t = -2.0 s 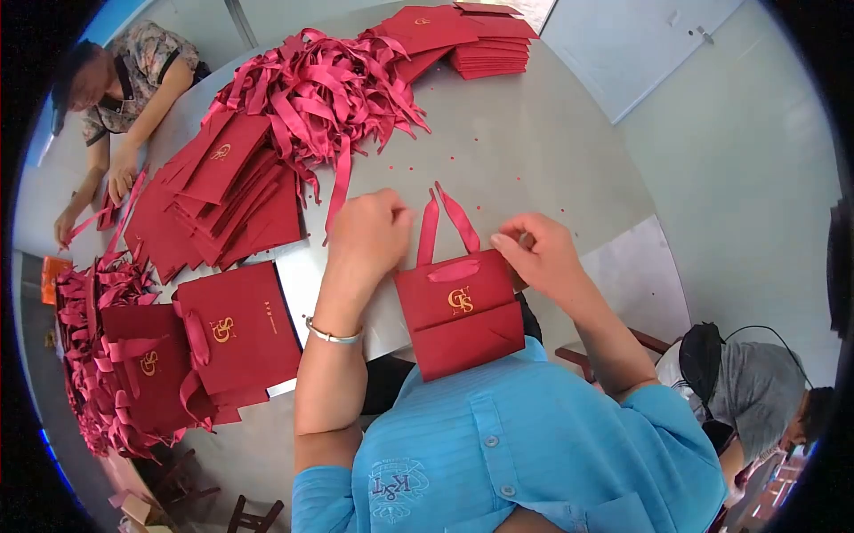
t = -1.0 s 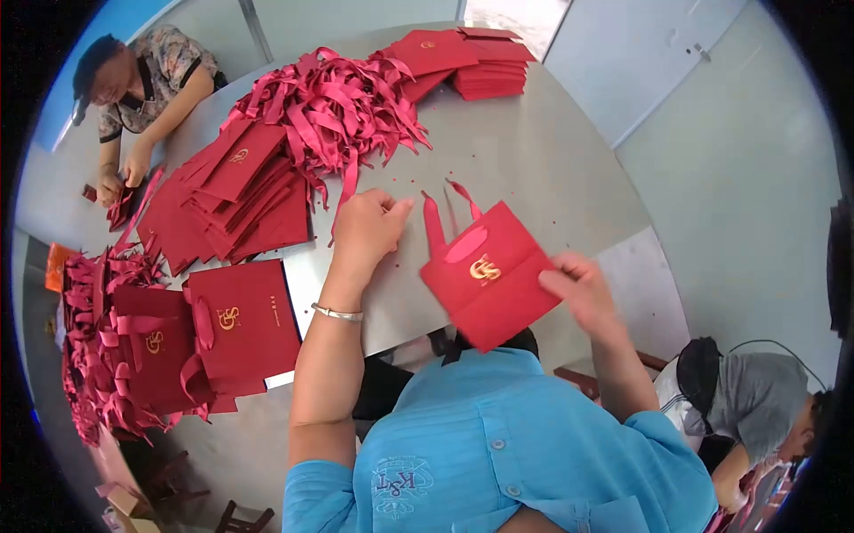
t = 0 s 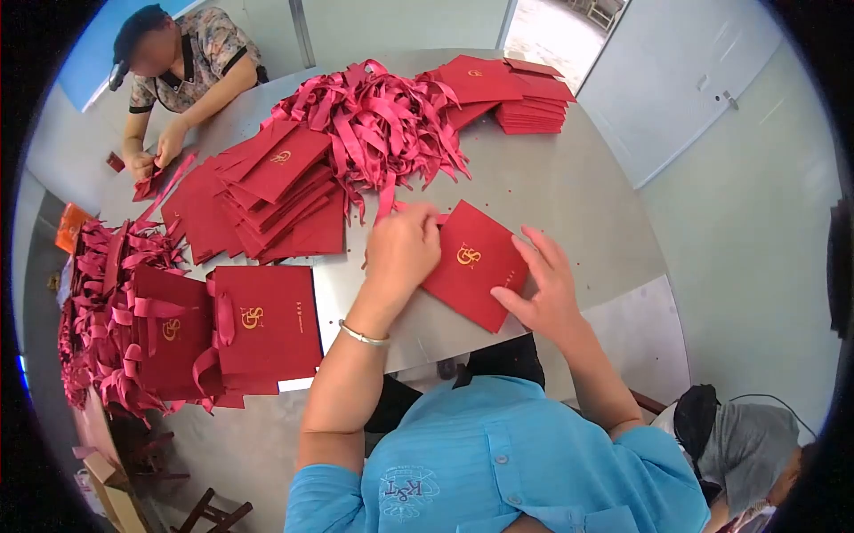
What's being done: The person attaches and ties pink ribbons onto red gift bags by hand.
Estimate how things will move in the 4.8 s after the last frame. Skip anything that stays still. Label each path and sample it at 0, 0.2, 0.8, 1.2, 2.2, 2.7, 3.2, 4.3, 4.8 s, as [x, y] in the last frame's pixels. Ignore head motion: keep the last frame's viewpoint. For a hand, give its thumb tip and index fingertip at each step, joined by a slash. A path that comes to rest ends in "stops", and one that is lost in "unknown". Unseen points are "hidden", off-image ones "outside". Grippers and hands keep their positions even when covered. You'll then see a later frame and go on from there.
red gift bag with gold logo: [476, 265] [473, 267] [480, 271] [480, 299] [483, 277] [477, 285] [461, 294] [457, 314] [468, 316]
pink satin ribbon: [387, 197] [387, 197] [387, 197] [387, 197] [609, 214] [506, 226] [505, 229] [498, 245] [482, 244]
left hand: [428, 218]/[428, 213] [431, 232]/[427, 230] [452, 260]/[446, 251] [464, 261]/[464, 242] [461, 254]/[453, 246] [457, 243]/[457, 234] [445, 244]/[453, 238] [453, 276]/[457, 268] [463, 271]/[472, 266]
right hand: [502, 289]/[520, 239] [492, 286]/[506, 237] [489, 291]/[503, 244] [406, 254]/[392, 244] [676, 144]/[670, 131] [494, 218]/[493, 216] [483, 226]/[480, 223] [483, 240]/[482, 237] [486, 240]/[484, 238]

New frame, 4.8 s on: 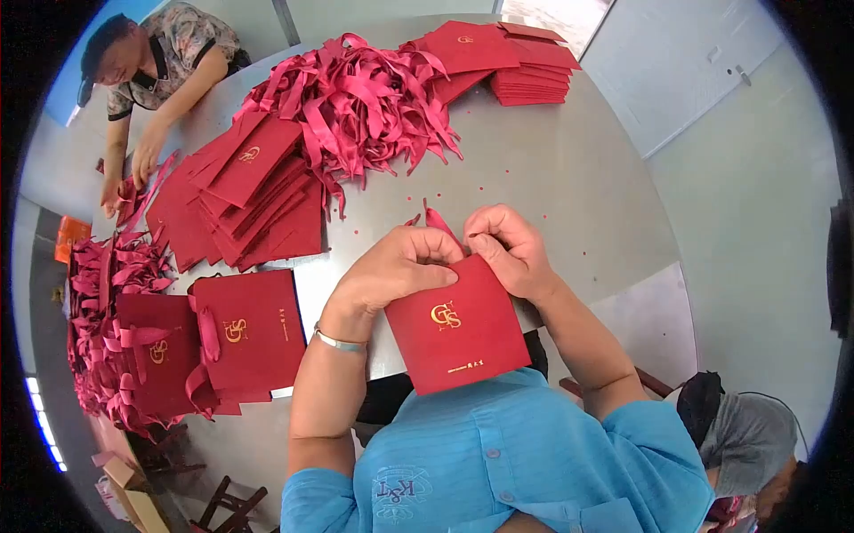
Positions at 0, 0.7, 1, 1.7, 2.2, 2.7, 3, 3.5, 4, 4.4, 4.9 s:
red gift bag with gold logo: [456, 326] [454, 328] [455, 332] [464, 333] [474, 331] [474, 332] [475, 328] [474, 345] [480, 355] [480, 354] [481, 361]
pink satin ribbon: [474, 239] [467, 243] [468, 243] [470, 245] [474, 240] [476, 239] [491, 239] [473, 260] [552, 357] stops
left hand: [450, 276]/[460, 269] [448, 283]/[458, 277] [446, 294]/[455, 283] [451, 298]/[466, 277] [461, 289]/[472, 270] [470, 288]/[469, 272] [465, 301]/[469, 282] [468, 307]/[478, 288] [473, 322]/[483, 298] [479, 320]/[487, 299] [480, 327]/[489, 308]
right hand: [477, 238]/[475, 236] [472, 243]/[469, 240] [472, 244]/[470, 240] [473, 245]/[472, 241] [481, 240]/[476, 234] [482, 240]/[480, 236] [493, 238]/[485, 238] [483, 262]/[477, 260] [491, 273]/[485, 271] [497, 267]/[492, 266] [492, 280]/[484, 279]

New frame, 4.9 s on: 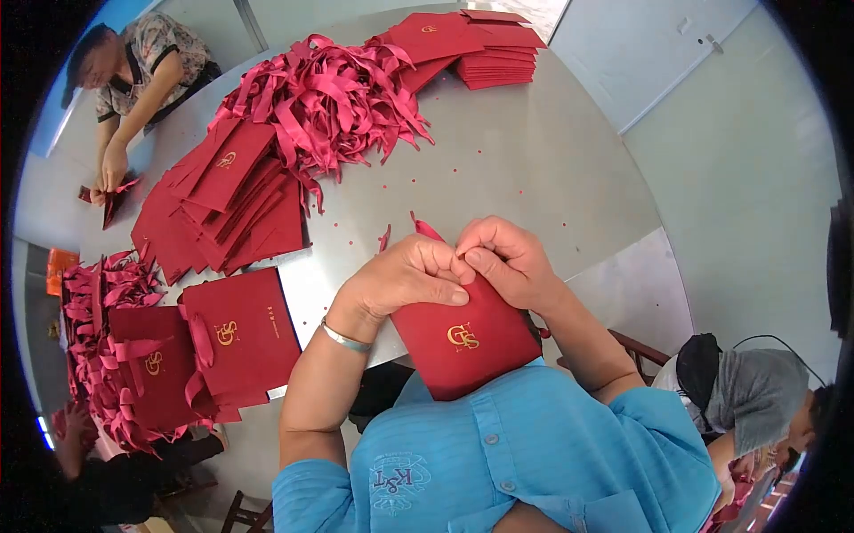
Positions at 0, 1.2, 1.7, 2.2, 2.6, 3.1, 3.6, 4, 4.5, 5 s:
red gift bag with gold logo: [467, 336] [469, 334] [464, 333] [463, 333] [467, 334] [465, 332] [461, 280] [443, 238] [471, 228] [477, 232]
pink satin ribbon: [543, 332] [549, 335] [465, 242] [539, 328] [541, 330] [538, 328] [562, 303] [549, 298] [534, 294] [522, 289]
left hand: [463, 302]/[470, 282] [469, 295]/[475, 281] [460, 288]/[458, 283] [460, 292]/[464, 281] [461, 294]/[466, 284] [463, 291]/[457, 286] [440, 267]/[440, 256] [458, 300]/[469, 275] [474, 279]/[481, 258] [492, 286]/[497, 275]
right hand: [470, 254]/[462, 254] [478, 245]/[472, 244] [474, 240]/[471, 237] [476, 238]/[470, 237] [476, 239]/[471, 238] [475, 241]/[469, 238] [475, 211]/[474, 206] [514, 272]/[517, 272] [537, 275]/[536, 268] [557, 283]/[551, 277]

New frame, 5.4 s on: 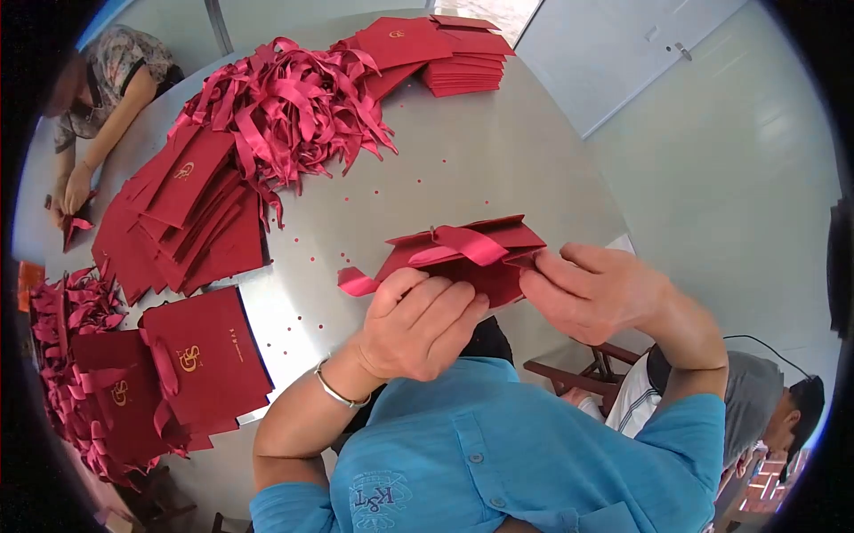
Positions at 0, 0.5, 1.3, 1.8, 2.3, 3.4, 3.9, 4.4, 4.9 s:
red gift bag with gold logo: [460, 259] [453, 240] [435, 233] [457, 207] [472, 214] [455, 243] [457, 270] [440, 315] [416, 329]
pink satin ribbon: [507, 306] [520, 306] [512, 313] [536, 296] [531, 305] [524, 303] [508, 262] [419, 220] [408, 246]
left hand: [466, 310]/[471, 297] [459, 305]/[459, 303] [443, 287]/[441, 288] [437, 274]/[431, 279] [445, 288]/[431, 296] [448, 308]/[474, 293] [421, 270]/[424, 262] [412, 272]/[420, 267] [394, 293]/[398, 280]
right hand: [553, 295]/[539, 280] [549, 293]/[534, 281] [537, 271]/[526, 259] [557, 261]/[544, 242] [581, 291]/[575, 287] [546, 274]/[541, 256] [527, 253]/[526, 253] [425, 213]/[419, 212] [413, 235]/[407, 234]

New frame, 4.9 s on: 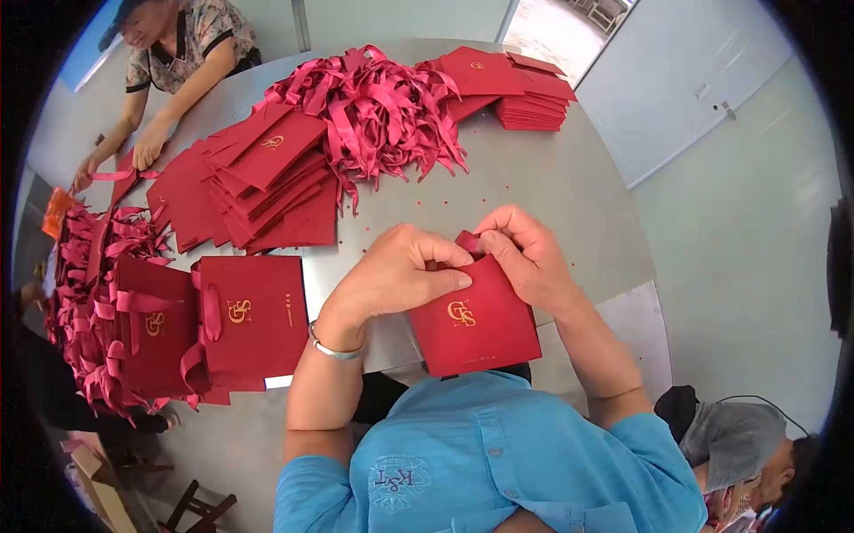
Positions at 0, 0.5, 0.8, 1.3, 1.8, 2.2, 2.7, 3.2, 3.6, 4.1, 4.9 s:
red gift bag with gold logo: [474, 317] [488, 334] [496, 334] [497, 337] [492, 339] [492, 337] [490, 334] [482, 331] [480, 334] stops
pink satin ribbon: [480, 245] [496, 248] [496, 253] [500, 257] [494, 258] [499, 260] [525, 269] [515, 286] [509, 293] [509, 294] [500, 286]
left hand: [460, 284]/[464, 273] [489, 291]/[499, 291] [494, 294]/[504, 294] [499, 299]/[507, 295] [497, 302]/[502, 299] [492, 303]/[496, 290] [498, 291]/[498, 295] [490, 285]/[495, 287] [488, 285]/[493, 287] [488, 286]/[492, 286] [484, 281]/[492, 279]
right hand: [486, 237]/[482, 235] [503, 248]/[497, 247] [503, 252]/[497, 251] [506, 257]/[501, 255] [501, 257]/[498, 253] [505, 257]/[502, 255] [535, 266]/[531, 257] [527, 287]/[525, 279] [519, 295]/[520, 293] [520, 293]/[523, 294] [506, 287]/[510, 283]

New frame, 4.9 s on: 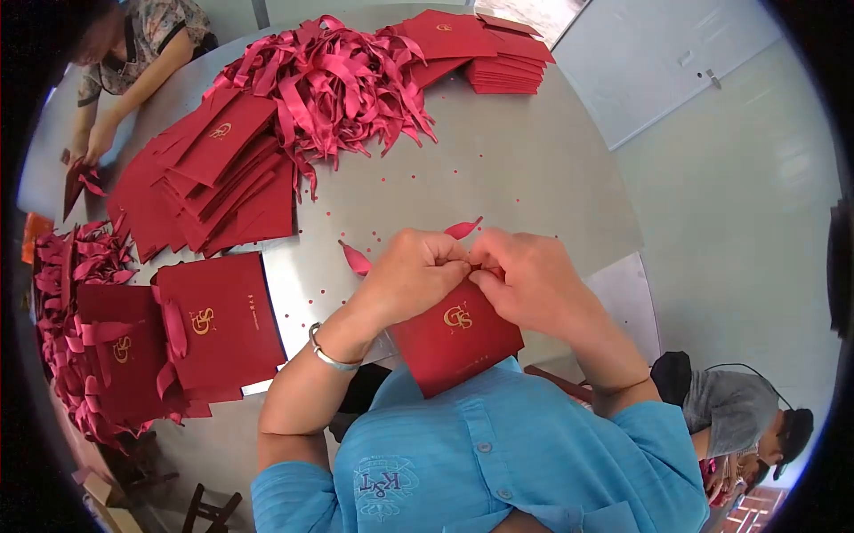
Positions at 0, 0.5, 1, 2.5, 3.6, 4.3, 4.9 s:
red gift bag with gold logo: [456, 328] [463, 339] [472, 341] [476, 333] [469, 330] stops
pink satin ribbon: [478, 270] [503, 296] [509, 314] [496, 290] [478, 281] [480, 283] [487, 286]
left hand: [459, 265]/[468, 262] [473, 286]/[477, 282] [479, 301]/[472, 292] [469, 291]/[473, 278] [471, 279]/[468, 274] [466, 279]/[465, 268] [461, 273]/[466, 266]
right hand: [485, 271]/[489, 267] [489, 261]/[474, 251] [493, 292]/[463, 289] [454, 223]/[455, 231] [440, 199]/[440, 199] [443, 194]/[442, 193] [519, 278]/[519, 268]

